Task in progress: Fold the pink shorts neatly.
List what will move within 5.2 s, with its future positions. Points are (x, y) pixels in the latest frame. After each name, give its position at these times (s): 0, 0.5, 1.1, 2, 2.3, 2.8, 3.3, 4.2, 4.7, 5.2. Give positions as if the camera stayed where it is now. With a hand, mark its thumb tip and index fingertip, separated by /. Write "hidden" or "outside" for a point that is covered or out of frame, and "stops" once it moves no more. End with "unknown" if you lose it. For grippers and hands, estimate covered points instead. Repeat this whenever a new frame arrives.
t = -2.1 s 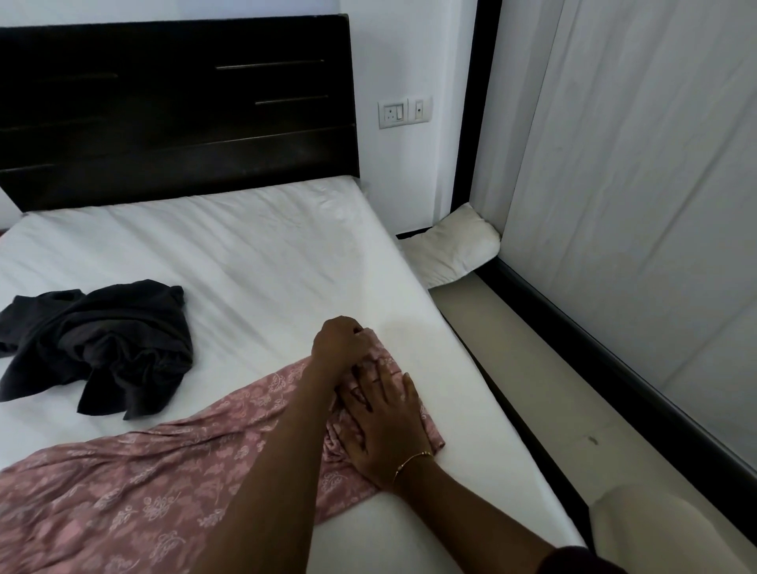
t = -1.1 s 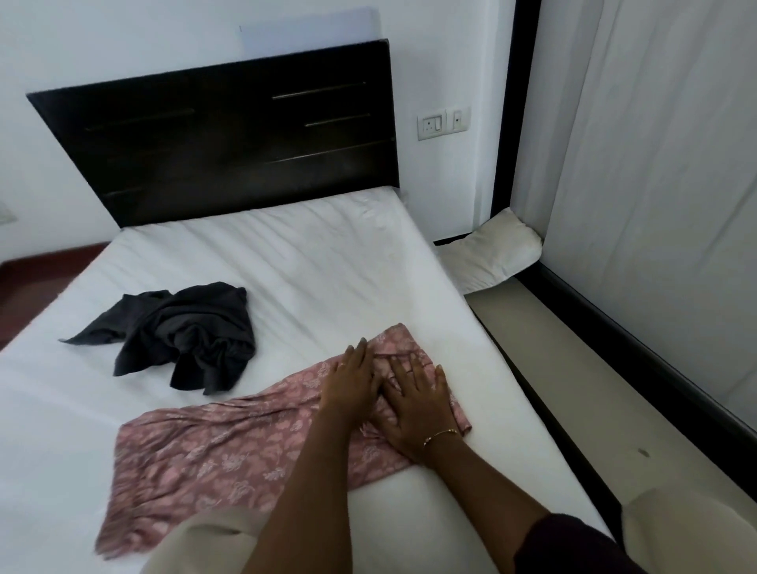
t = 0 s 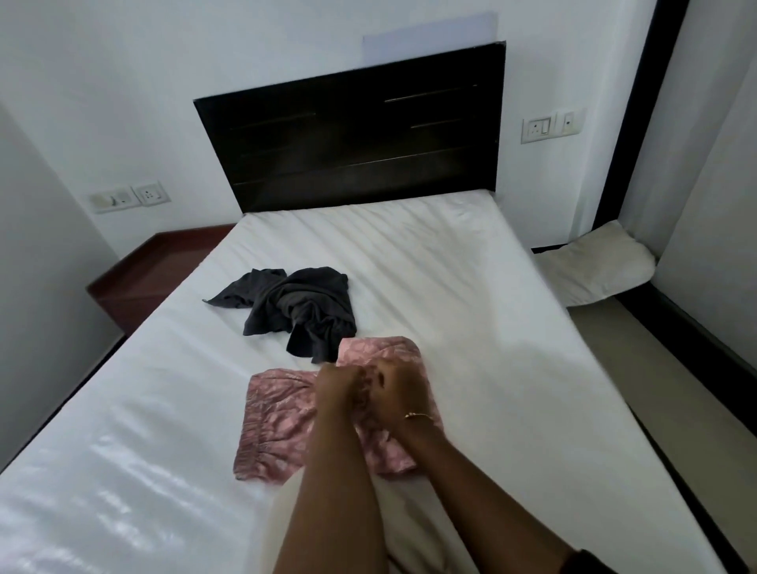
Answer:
pink patterned shorts: (307, 414) (395, 404) (393, 415) (349, 414) (379, 374) (492, 258) (548, 52) hidden hidden hidden
left hand: (355, 367)/(354, 375) (390, 374)/(389, 375) (411, 403)/(395, 366) (339, 366)/(320, 398) (359, 325)/(361, 346) (461, 216)/(460, 241) (463, 35)/(454, 99) unknown

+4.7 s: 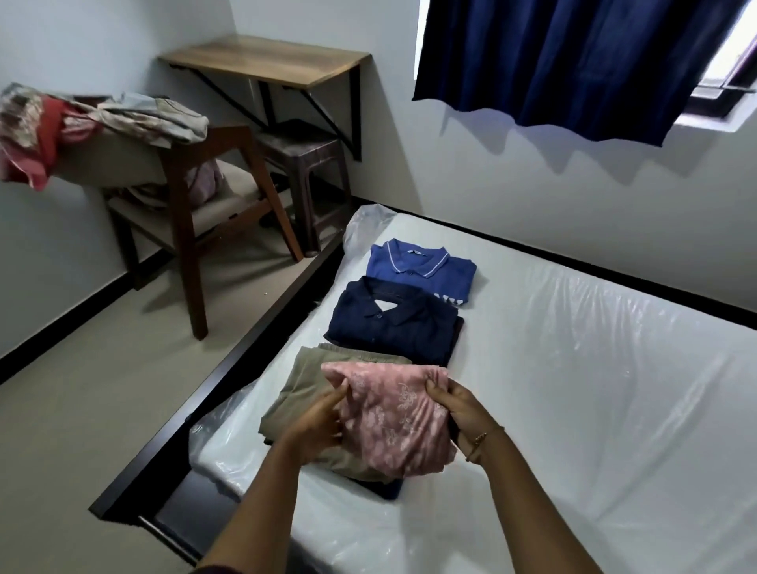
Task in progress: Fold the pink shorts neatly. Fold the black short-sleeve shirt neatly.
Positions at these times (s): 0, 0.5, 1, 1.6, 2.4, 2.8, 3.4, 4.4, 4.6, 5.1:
pink patterned shorts: (394, 417) (328, 406) (339, 408) (338, 414) (351, 415) hidden hidden hidden hidden hidden
left hand: (347, 382)/(352, 387) (296, 384)/(299, 384) (320, 396)/(316, 372) (329, 427)/(317, 383) (720, 355)/(651, 288) outside outside outside outside outside
right hand: (409, 385)/(400, 385) (365, 394)/(368, 400) (368, 399)/(385, 389) unknown

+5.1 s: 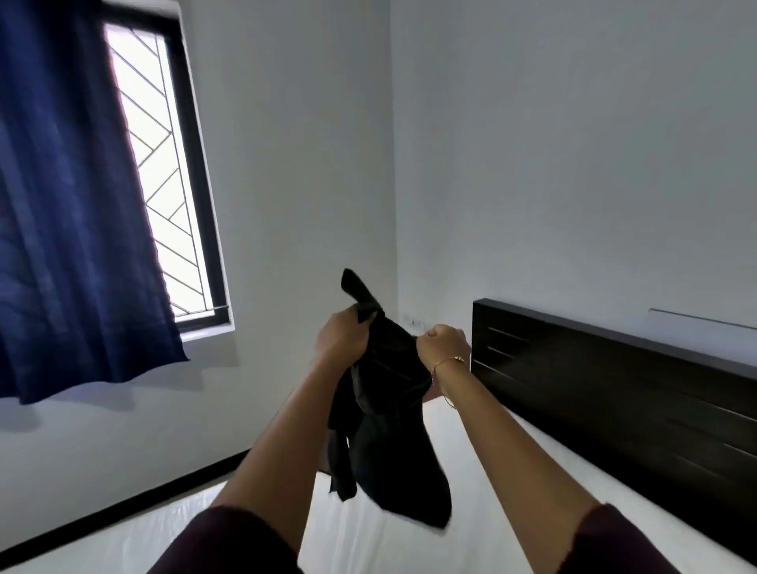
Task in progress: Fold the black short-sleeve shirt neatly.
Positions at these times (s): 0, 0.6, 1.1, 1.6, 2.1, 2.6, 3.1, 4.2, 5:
black short-sleeve polo shirt: (388, 414) (397, 388) (409, 395) (453, 400) (448, 422) (463, 426) (425, 443) (433, 467) (424, 485)
left hand: (365, 310)/(359, 310) (360, 227)/(371, 229) (323, 269)/(324, 265) (412, 279)/(396, 278) (412, 325)/(412, 326) (431, 312)/(426, 330) (406, 277)/(410, 288) (358, 357)/(359, 367) (333, 372)/(346, 372)
right hand: (414, 342)/(405, 340) (398, 299)/(389, 291) (428, 274)/(449, 278) (389, 281)/(392, 272) (440, 287)/(433, 278) (437, 272)/(432, 284) (396, 276)/(402, 274) (436, 294)/(436, 294) (472, 306)/(484, 314)

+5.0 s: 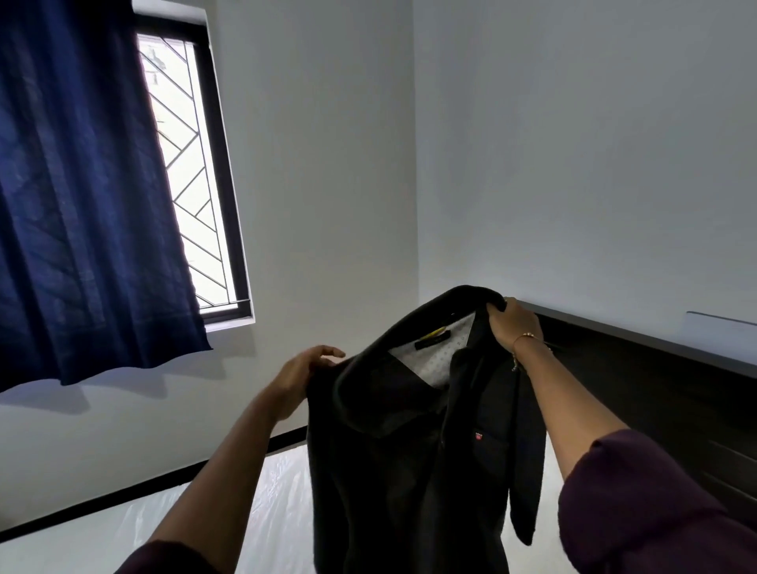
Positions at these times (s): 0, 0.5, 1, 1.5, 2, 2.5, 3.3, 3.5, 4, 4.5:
black short-sleeve polo shirt: (414, 485) (402, 467) (328, 480) (304, 540) outside outside outside outside outside outside
left hand: (319, 363)/(334, 364) (290, 326)/(299, 321) (227, 298)/(234, 293) (201, 358)/(212, 356) (104, 380)/(132, 384) outside/(47, 442) (262, 562)/outside (277, 535)/(286, 536) (344, 515)/(328, 504) (350, 519)/(332, 502)
right hand: (476, 302)/(490, 310) (449, 323)/(461, 316) (441, 360)/(426, 360) (457, 378)/(442, 359) (460, 377)/(444, 360) (528, 354)/(507, 334) (474, 538)/(465, 536) (450, 518)/(444, 524) unknown

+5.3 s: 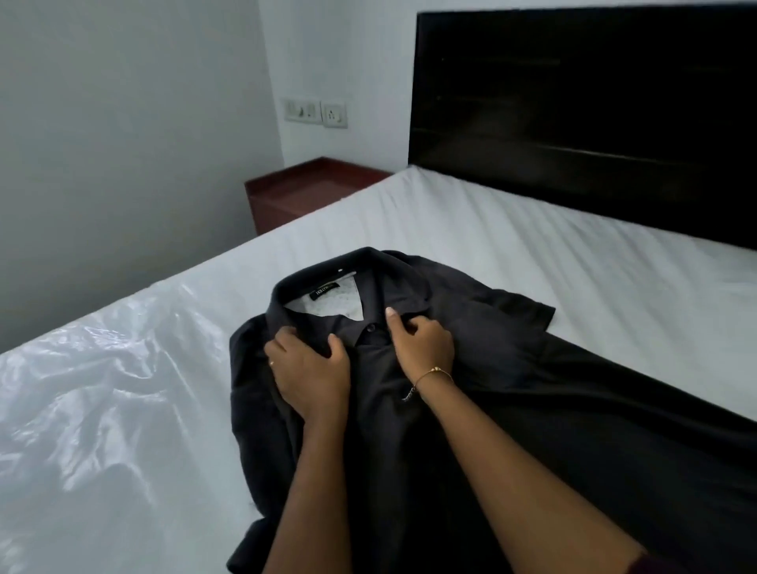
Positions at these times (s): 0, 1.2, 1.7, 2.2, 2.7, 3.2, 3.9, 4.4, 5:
black short-sleeve polo shirt: (455, 467) (432, 436) (426, 431) stops
left hand: (323, 339)/(290, 335) (364, 321)/(356, 322) (363, 312)/(360, 317) (354, 309)/(356, 313) (352, 315)/(357, 315) (359, 312)/(357, 310) (348, 312)/(348, 309) (349, 310)/(351, 309) (339, 310)/(349, 306)
right hand: (373, 311)/(388, 331) (380, 306)/(384, 276) (375, 301)/(371, 288) (374, 310)/(363, 304) (361, 311)/(367, 304) (368, 315)/(371, 306) (372, 308)/(369, 306) (373, 305)/(373, 298) (388, 299)/(394, 319)

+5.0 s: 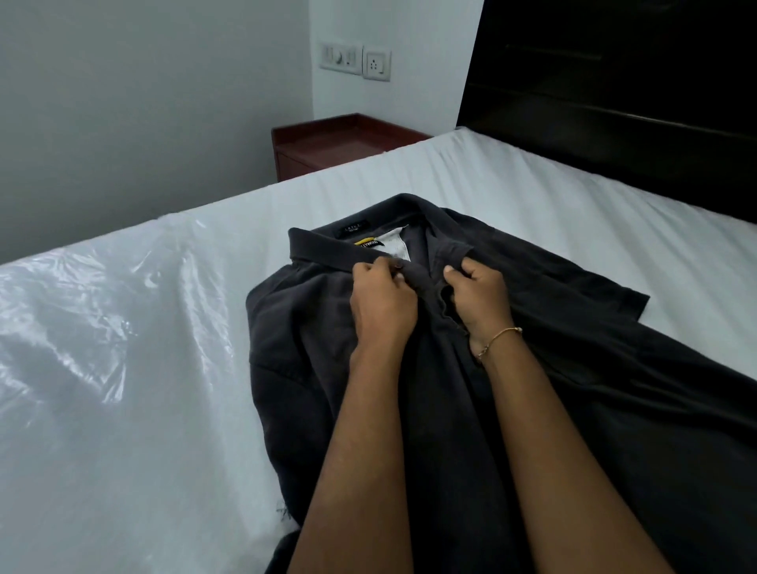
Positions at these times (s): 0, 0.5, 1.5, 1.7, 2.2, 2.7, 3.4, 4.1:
black short-sleeve polo shirt: (467, 432) (478, 433) (471, 435) (471, 436) (471, 435) (470, 437) (469, 444) (590, 486)
left hand: (380, 275)/(391, 272) (387, 268)/(390, 260) (389, 259)/(397, 259) (391, 259)/(397, 258) (402, 270)/(404, 264) (413, 261)/(408, 264) (373, 256)/(368, 251) (316, 367)/(247, 349)
right hand: (431, 273)/(437, 295) (429, 268)/(434, 249) (408, 262)/(398, 250) (407, 257)/(397, 252) (404, 272)/(398, 270) (405, 269)/(401, 269) (404, 267)/(407, 267) unknown

